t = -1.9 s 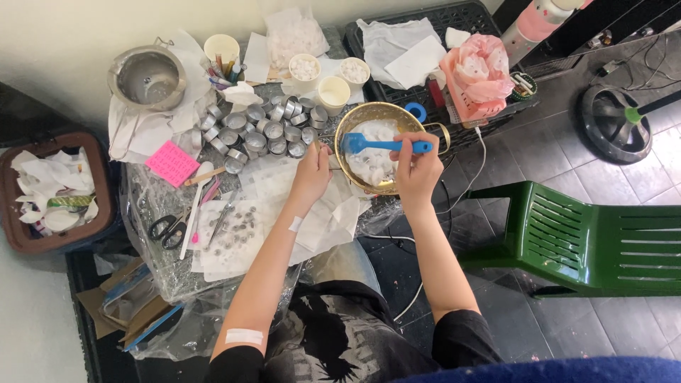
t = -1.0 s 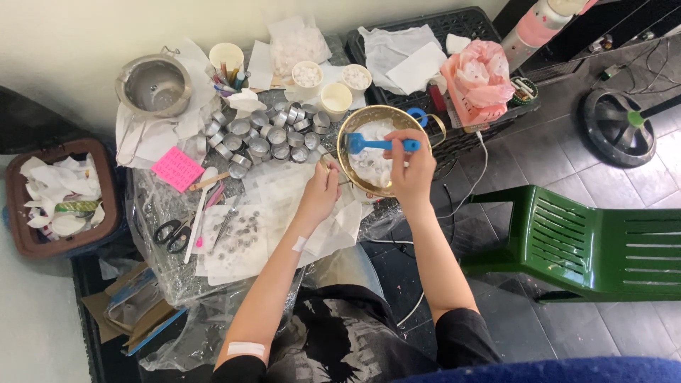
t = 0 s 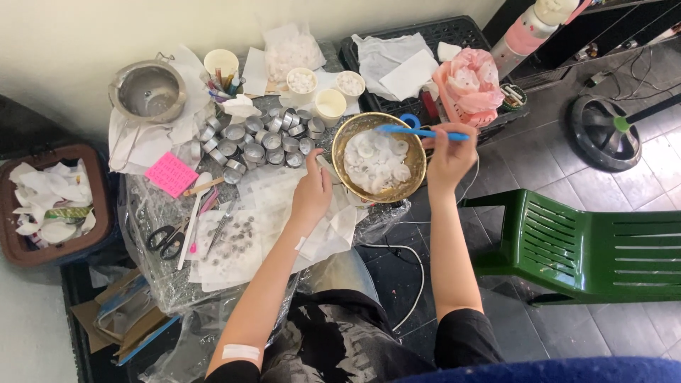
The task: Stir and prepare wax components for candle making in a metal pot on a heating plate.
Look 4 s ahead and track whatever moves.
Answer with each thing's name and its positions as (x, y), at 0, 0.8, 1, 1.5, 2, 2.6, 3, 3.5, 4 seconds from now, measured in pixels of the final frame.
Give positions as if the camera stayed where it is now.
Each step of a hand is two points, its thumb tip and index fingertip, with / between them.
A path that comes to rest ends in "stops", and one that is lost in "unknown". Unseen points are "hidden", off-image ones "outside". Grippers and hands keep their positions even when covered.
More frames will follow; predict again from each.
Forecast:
blue spatula: (421, 132) (397, 128) (414, 112) (402, 120) (399, 122) (389, 152) (386, 149) (403, 131) (389, 153)
right hand: (438, 128)/(441, 128) (401, 117)/(411, 122) (426, 96)/(434, 106) (404, 100)/(415, 106) (421, 106)/(421, 107) (414, 129)/(408, 137) (409, 138)/(407, 138) (426, 118)/(424, 117) (417, 136)/(410, 139)

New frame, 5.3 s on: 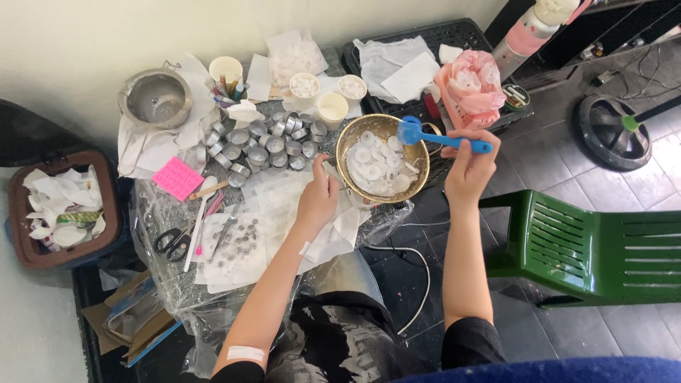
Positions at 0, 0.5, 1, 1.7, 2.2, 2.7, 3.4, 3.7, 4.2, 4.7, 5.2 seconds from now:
blue spatula: (444, 139) (443, 149) (446, 150) (414, 125) (390, 124) (433, 130) (444, 148) (444, 150) (449, 165) (447, 169) (451, 164)
right hand: (467, 140)/(471, 134) (463, 137)/(462, 136) (468, 137)/(467, 139) (442, 117)/(441, 112) (422, 99)/(414, 105) (453, 116)/(449, 119) (463, 127)/(461, 129) (462, 120)/(460, 127) (473, 144)/(470, 149) (478, 161)/(474, 165) (482, 159)/(474, 161)

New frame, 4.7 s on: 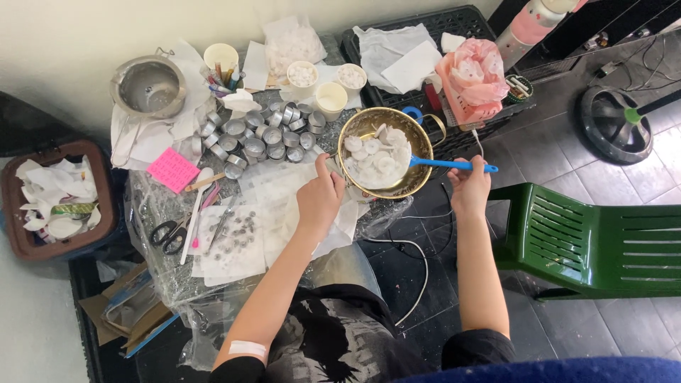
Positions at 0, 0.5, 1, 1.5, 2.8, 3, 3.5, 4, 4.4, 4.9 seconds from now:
blue spatula: (447, 164) (450, 159) (455, 149) (430, 160) (446, 183) (447, 179) (448, 168) (440, 169) (428, 172) (439, 164)
left hand: (335, 175)/(324, 156) (336, 176)/(325, 157) (335, 176)/(324, 157) (349, 183)/(325, 167) (333, 172)/(333, 162) stops
right hand: (478, 156)/(474, 159) (482, 153)/(474, 155) (484, 141)/(483, 141) (446, 157)/(441, 156) (479, 173)/(475, 168) (487, 175)/(482, 168) (483, 159)/(477, 155) (469, 152)/(465, 152) (459, 155)/(454, 154) (468, 152)/(465, 150)

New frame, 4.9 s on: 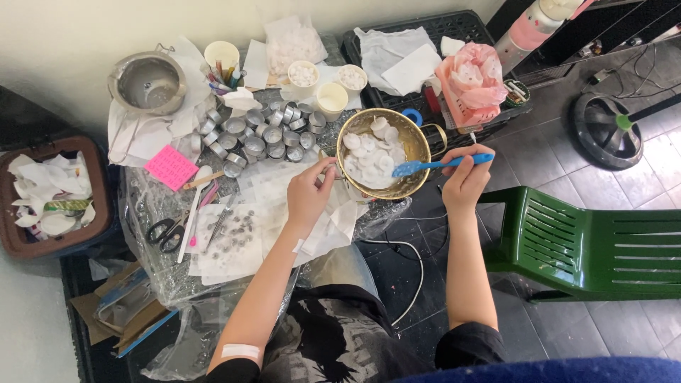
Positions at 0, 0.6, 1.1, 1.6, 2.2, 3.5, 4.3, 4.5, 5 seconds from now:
blue spatula: (441, 164) (443, 165) (434, 164) (414, 160) (442, 147) (432, 177) (417, 170) (443, 162) (445, 166)
right hand: (469, 152)/(466, 151) (467, 153)/(464, 153) (455, 153)/(453, 152) (420, 151)/(419, 150) (468, 118)/(465, 120) (448, 173)/(449, 169) (429, 156)/(427, 154) (478, 141)/(470, 140) (472, 148)/(466, 145)

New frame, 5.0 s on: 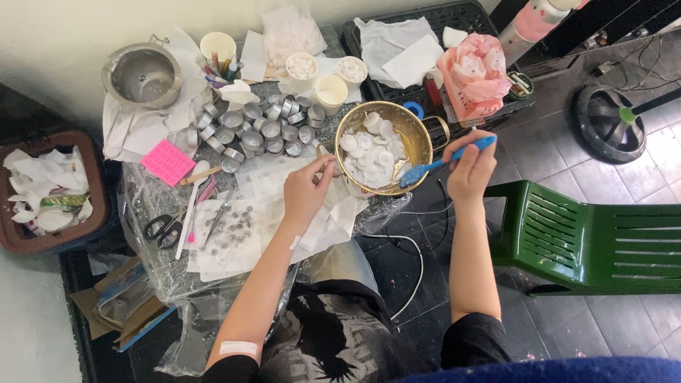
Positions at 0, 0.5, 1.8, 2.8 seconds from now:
blue spatula: (446, 160) (440, 162) (435, 167) (419, 150)
right hand: (473, 141)/(467, 139) (471, 155)/(466, 150) (463, 153)/(461, 151) (434, 130)/(431, 132)

